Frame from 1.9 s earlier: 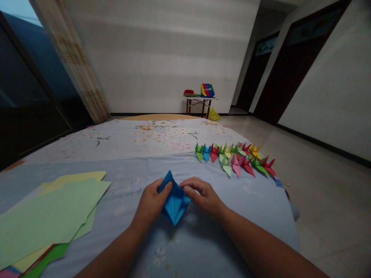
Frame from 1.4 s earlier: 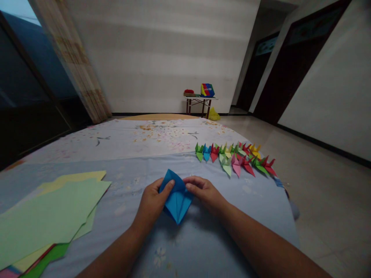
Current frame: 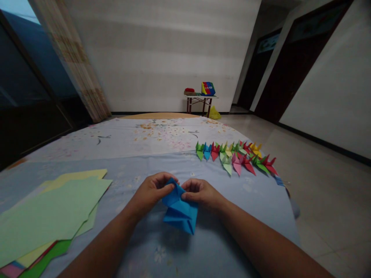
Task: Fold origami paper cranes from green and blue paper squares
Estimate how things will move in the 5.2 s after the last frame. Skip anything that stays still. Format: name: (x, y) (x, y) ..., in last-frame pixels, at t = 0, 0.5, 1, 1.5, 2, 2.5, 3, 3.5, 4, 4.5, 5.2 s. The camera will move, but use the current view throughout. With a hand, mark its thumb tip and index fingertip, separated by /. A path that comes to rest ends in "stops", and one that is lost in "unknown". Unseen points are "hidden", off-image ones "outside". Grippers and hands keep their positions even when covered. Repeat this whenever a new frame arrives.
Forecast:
left hand: (176, 186)/(177, 183) (173, 176)/(174, 178) (178, 180)/(175, 186) (174, 177)/(174, 184) (173, 174)/(176, 182) (179, 183)/(174, 189) (177, 178)/(175, 184) (169, 172)/(176, 180) (181, 188)/(175, 192) (181, 190)/(177, 191) (177, 201)/(183, 202)
right hand: (184, 199)/(182, 191) (184, 197)/(182, 192) (183, 197)/(182, 192) (182, 198)/(182, 193) (182, 198)/(182, 192) (182, 200)/(181, 194) (181, 200)/(181, 194) (182, 198)/(182, 193) (182, 197)/(183, 193) (184, 202)/(180, 190) (182, 203)/(183, 199)

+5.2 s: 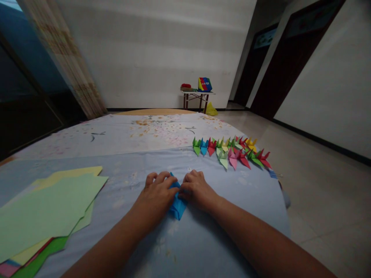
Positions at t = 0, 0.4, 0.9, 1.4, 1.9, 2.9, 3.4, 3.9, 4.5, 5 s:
partly folded blue origami paper: (177, 198) (176, 197) (176, 198) (176, 198) (177, 198) (176, 199) (175, 198) (174, 182) (173, 186) (172, 189)
left hand: (174, 195)/(181, 196) (171, 204)/(183, 199) (172, 203)/(180, 205) (173, 206)/(179, 211) (173, 210)/(181, 210) (171, 215)/(181, 212) (164, 203)/(179, 197) (165, 175)/(168, 176) (172, 180)/(172, 180) (173, 184)/(170, 184)
right hand: (179, 197)/(180, 193) (182, 199)/(181, 198) (186, 215)/(181, 212) (187, 214)/(181, 212) (177, 188)/(177, 189) (170, 181)/(172, 179) (179, 192)/(180, 191) (178, 178)/(182, 177) (176, 179)/(179, 179) (175, 181)/(178, 180)

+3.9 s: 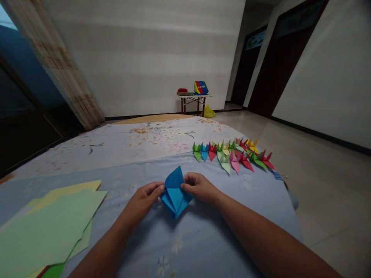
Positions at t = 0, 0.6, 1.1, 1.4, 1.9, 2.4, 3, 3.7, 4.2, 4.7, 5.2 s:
partly folded blue origami paper: (176, 193) (175, 197) (174, 200) (177, 204) (177, 206) stops
left hand: (165, 186)/(169, 186) (173, 191)/(174, 190) (175, 195)/(172, 195) (177, 199)/(173, 200) (176, 203)/(168, 197) (173, 210)/(174, 207) (169, 219)/(178, 210) (166, 221)/(179, 212) (169, 216)/(176, 212) stops
right hand: (180, 188)/(184, 186) (178, 190)/(181, 189) (177, 192)/(179, 190) (179, 196)/(180, 194) (181, 198)/(183, 197) (180, 199)/(182, 192) (179, 200)/(177, 196) (179, 199)/(176, 197) (179, 190)/(174, 188) (178, 185)/(174, 183) (178, 187)/(175, 183)

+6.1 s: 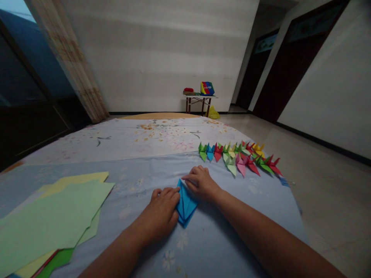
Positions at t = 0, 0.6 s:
left hand: (174, 213)/(182, 205) (178, 206)/(181, 200)
right hand: (185, 183)/(181, 179) (184, 206)/(185, 193)

